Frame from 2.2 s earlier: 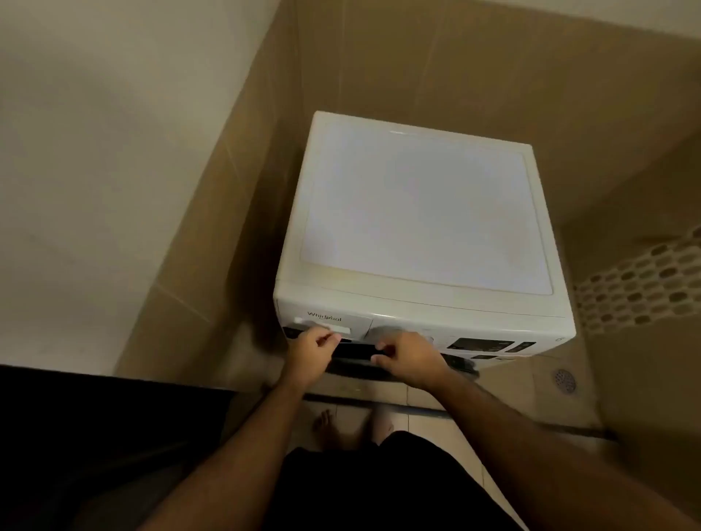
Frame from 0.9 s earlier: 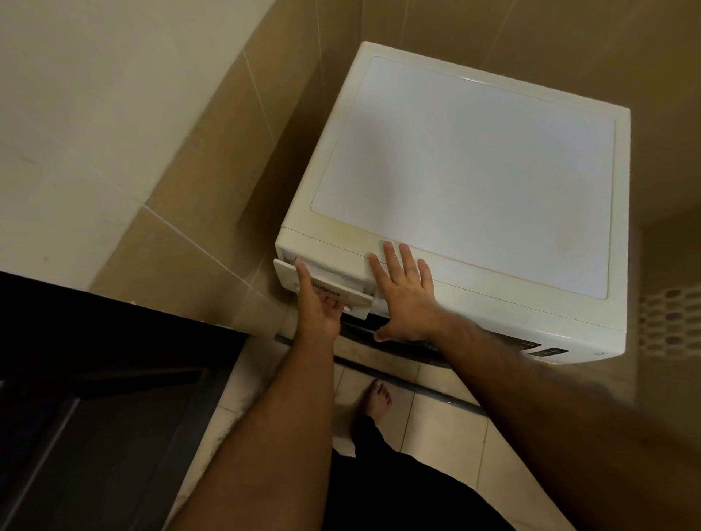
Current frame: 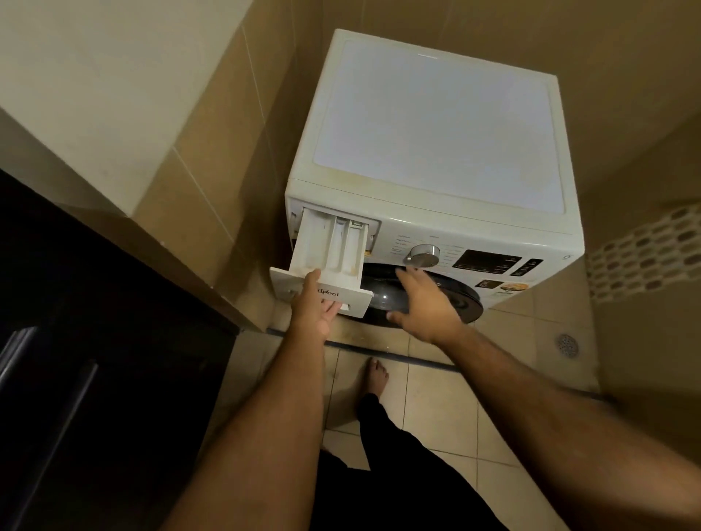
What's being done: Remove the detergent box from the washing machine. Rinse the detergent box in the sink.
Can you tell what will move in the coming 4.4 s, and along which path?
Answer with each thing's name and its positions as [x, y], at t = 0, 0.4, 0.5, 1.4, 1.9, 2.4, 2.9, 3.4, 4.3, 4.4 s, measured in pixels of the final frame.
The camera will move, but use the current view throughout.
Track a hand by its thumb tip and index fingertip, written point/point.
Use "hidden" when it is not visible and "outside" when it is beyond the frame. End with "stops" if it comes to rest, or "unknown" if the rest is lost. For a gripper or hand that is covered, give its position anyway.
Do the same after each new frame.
white detergent drawer: [328, 256] [328, 256] [329, 257] [328, 252] [328, 255] [314, 294] [327, 267] [519, 169] outside outside
left hand: [325, 273]/[320, 283] [299, 261]/[271, 285] [294, 260]/[283, 286] [314, 268]/[293, 282] [316, 281]/[301, 282] [295, 340]/[287, 336] [288, 320]/[278, 300] [420, 211]/[407, 185] outside outside
right hand: [386, 314]/[398, 266] [383, 303]/[390, 286] [374, 282]/[379, 267] [355, 254]/[356, 231] [355, 258]/[354, 227] [340, 317]/[349, 265] [361, 296]/[422, 239] [537, 213]/[550, 187] outside outside

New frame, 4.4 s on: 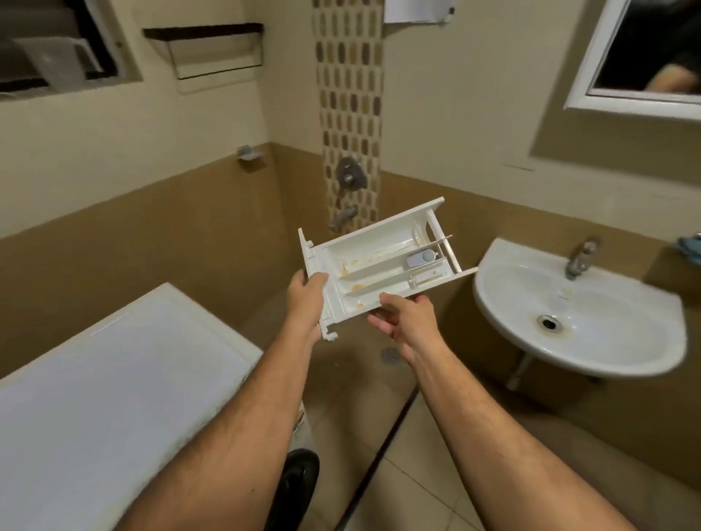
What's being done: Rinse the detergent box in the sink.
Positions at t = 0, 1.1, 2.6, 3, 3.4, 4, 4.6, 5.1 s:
white detergent drawer: [378, 268] [554, 255] [569, 285] [572, 294] [573, 296] [582, 298] [585, 295] [593, 297]
left hand: [324, 277]/[325, 269] [494, 241]/[505, 232] [536, 263]/[545, 258] [537, 275]/[542, 271] [540, 281]/[541, 276] [554, 284]/[554, 287] [557, 282]/[555, 287] [561, 281]/[553, 291]
right hand: [380, 297]/[390, 288] [569, 282]/[567, 283] [610, 301]/[622, 303] [616, 309]/[615, 307] [616, 306]/[614, 302] [604, 247]/[607, 267] [587, 244]/[590, 245] [592, 248]/[595, 251]

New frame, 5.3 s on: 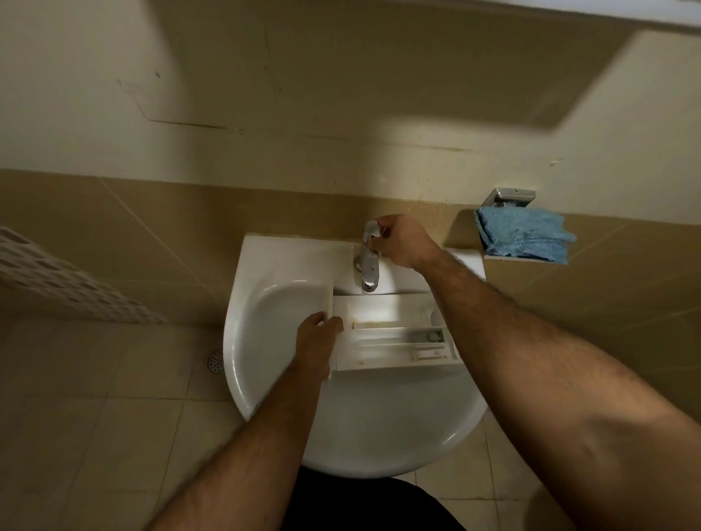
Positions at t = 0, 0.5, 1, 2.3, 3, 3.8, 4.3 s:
white detergent drawer: [389, 332] [388, 333] [385, 340] [373, 337] [349, 342] [345, 343] [350, 326]
left hand: [339, 328]/[342, 325] [340, 329]/[344, 322] [340, 334]/[344, 321] [332, 336]/[326, 321] [309, 345]/[308, 330] [305, 354]/[300, 339] [324, 367]/[307, 353]
right hand: [375, 243]/[377, 245] [368, 234]/[373, 241] [355, 305]/[343, 295] [366, 302]/[357, 294] [332, 327]/[349, 290] [350, 313]/[377, 283] [376, 339]/[397, 341]

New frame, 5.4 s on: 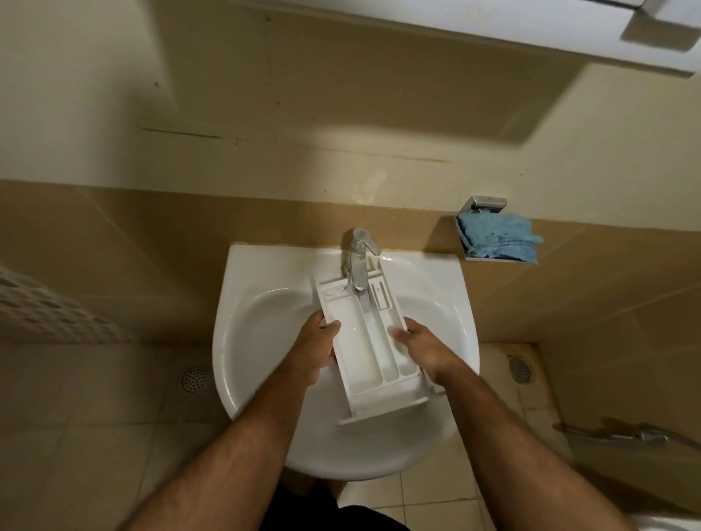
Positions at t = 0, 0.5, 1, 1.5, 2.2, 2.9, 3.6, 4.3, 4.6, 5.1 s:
white detergent drawer: [369, 340] [371, 343] [369, 333] [373, 326] [372, 327] [354, 340] [359, 328] [354, 329] [354, 329] [364, 347]
left hand: [338, 322]/[338, 312] [336, 311]/[340, 304] [342, 297]/[345, 287] [340, 293]/[346, 285] [340, 295]/[346, 287] [322, 305]/[319, 297] [349, 298]/[357, 289] [350, 316]/[353, 321] [344, 304]/[339, 301] [342, 297]/[337, 284]
right hand: [391, 324]/[385, 322] [395, 323]/[388, 323] [382, 320]/[373, 317] [354, 364]/[344, 336] [349, 369]/[341, 339] [356, 353]/[357, 304] [358, 360]/[354, 336] [362, 355]/[363, 339] [370, 339]/[370, 326] [393, 355]/[380, 331]

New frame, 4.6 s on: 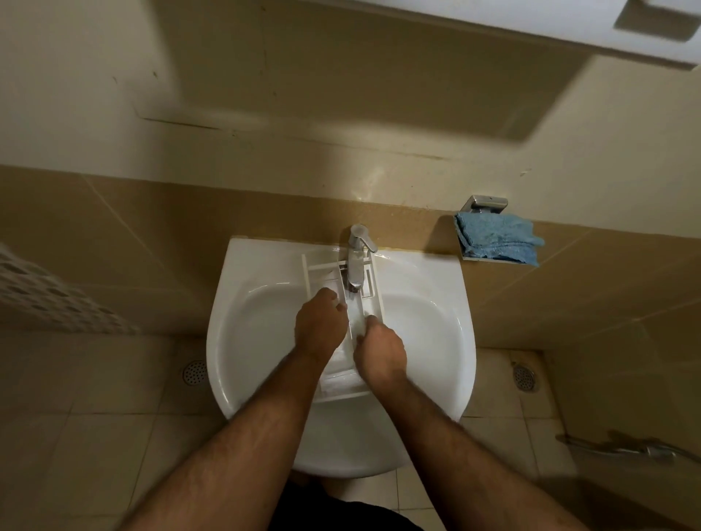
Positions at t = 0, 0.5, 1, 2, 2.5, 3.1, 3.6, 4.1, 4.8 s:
white detergent drawer: [348, 326] [357, 345] [359, 338] [347, 335] [356, 334] [360, 336] [345, 347] stops
left hand: [339, 301]/[334, 298] [337, 293]/[333, 281] [333, 318]/[338, 305] [326, 295]/[324, 296] [333, 295]/[333, 293] [342, 319]/[347, 316] [306, 331]/[307, 317] [321, 339]/[335, 326] [319, 343]/[317, 325]
right hand: [365, 337]/[365, 324] [387, 354]/[375, 330] [377, 317]/[361, 315] [356, 315]/[347, 312] [384, 318]/[374, 307] [387, 327]/[381, 318] [345, 299]/[334, 289] [338, 306]/[328, 297] [358, 349]/[365, 333]

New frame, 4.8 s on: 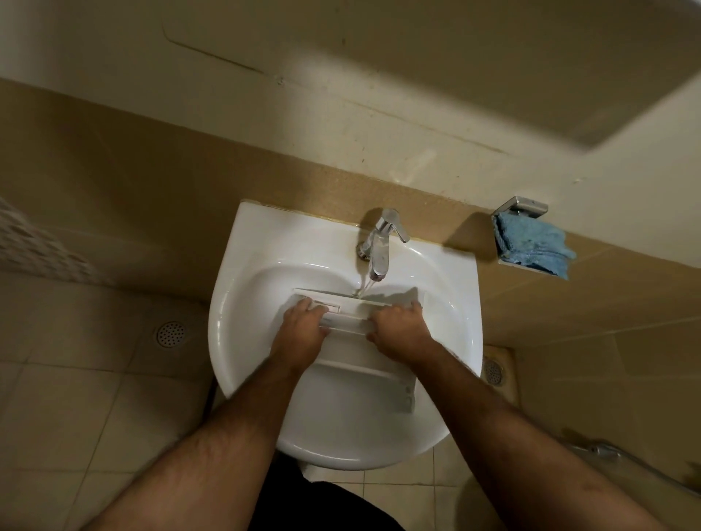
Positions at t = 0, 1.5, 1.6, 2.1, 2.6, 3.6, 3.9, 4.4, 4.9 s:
white detergent drawer: [354, 335] [362, 295] [360, 296] [362, 300] [354, 313] [362, 318] [389, 329] [396, 324] [341, 311]
left hand: [326, 327]/[325, 308] [311, 262]/[313, 266] [309, 259]/[308, 262] [307, 265]/[305, 269] [301, 268]/[302, 277] [315, 265]/[318, 275] [329, 296]/[337, 304] [340, 275]/[345, 286] [298, 246]/[298, 266]
right hand: [368, 339]/[375, 322] [357, 314]/[344, 288] [365, 311]/[348, 286] [391, 314]/[381, 300] [381, 318]/[366, 310] [415, 319]/[429, 311] [445, 313]/[464, 299] [454, 307]/[477, 295] [404, 312]/[400, 317]

